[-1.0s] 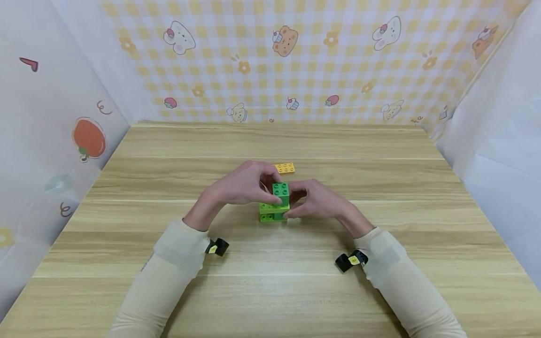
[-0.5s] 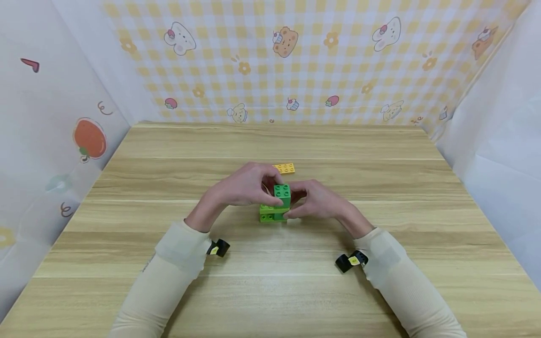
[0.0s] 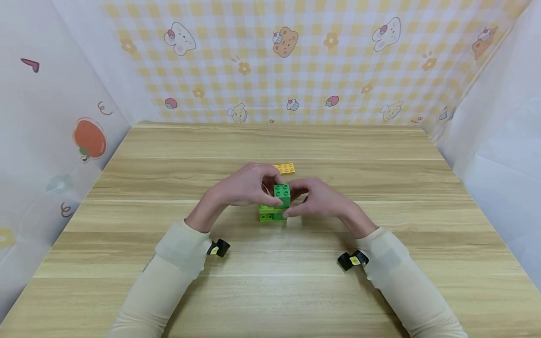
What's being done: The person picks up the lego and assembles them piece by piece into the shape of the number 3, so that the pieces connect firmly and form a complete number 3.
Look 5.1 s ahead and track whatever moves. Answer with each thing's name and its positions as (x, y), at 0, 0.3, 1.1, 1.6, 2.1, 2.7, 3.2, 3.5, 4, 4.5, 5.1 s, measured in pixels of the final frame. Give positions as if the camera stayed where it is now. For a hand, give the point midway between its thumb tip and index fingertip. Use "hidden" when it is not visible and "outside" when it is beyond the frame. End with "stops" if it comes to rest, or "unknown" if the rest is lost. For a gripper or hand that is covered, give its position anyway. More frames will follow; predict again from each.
left hand: (278, 199) (278, 199) (278, 202) (276, 203) (275, 204) (275, 195) (269, 174) (270, 172) (274, 169) (278, 168) (280, 171)

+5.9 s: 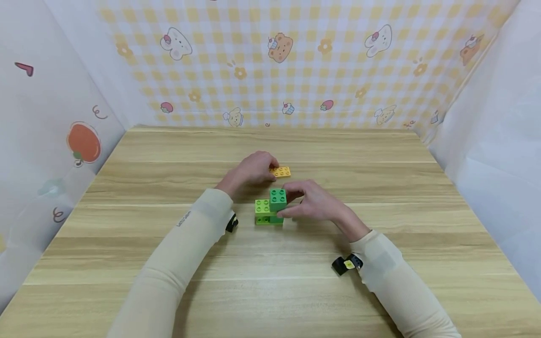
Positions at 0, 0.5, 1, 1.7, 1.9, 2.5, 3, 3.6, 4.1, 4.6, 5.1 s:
yellow flat lego plate: (281, 172) (281, 172) (279, 170) (279, 167) (278, 166) (276, 167) (275, 168) (271, 168) stops

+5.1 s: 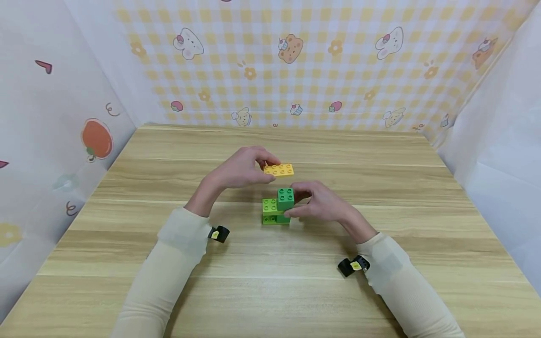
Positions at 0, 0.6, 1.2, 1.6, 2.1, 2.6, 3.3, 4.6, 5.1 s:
yellow flat lego plate: (279, 170) (279, 173) (278, 177) (278, 181) (278, 185) (277, 190) stops
left hand: (275, 173) (273, 176) (272, 180) (272, 184) (274, 190) (273, 194) (273, 196) stops
right hand: (283, 211) (282, 211) (281, 210) (280, 209) (280, 209) (280, 209) (280, 209) (286, 198) (286, 198)

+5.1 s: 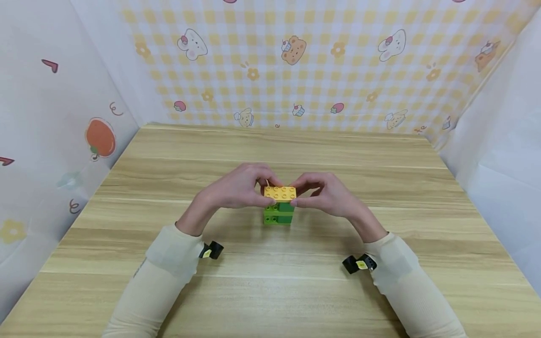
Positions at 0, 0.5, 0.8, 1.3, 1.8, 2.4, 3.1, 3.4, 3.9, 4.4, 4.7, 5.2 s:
green square lego brick: (287, 207) (287, 207) (287, 207) (287, 207) (286, 206) (287, 196) (287, 191) stops
yellow flat lego plate: (281, 193) (280, 194) (281, 194) (280, 194) (280, 193) (280, 182) (280, 178) stops
left hand: (274, 199) (274, 199) (274, 199) (274, 199) (275, 197) (275, 185) (271, 177) stops

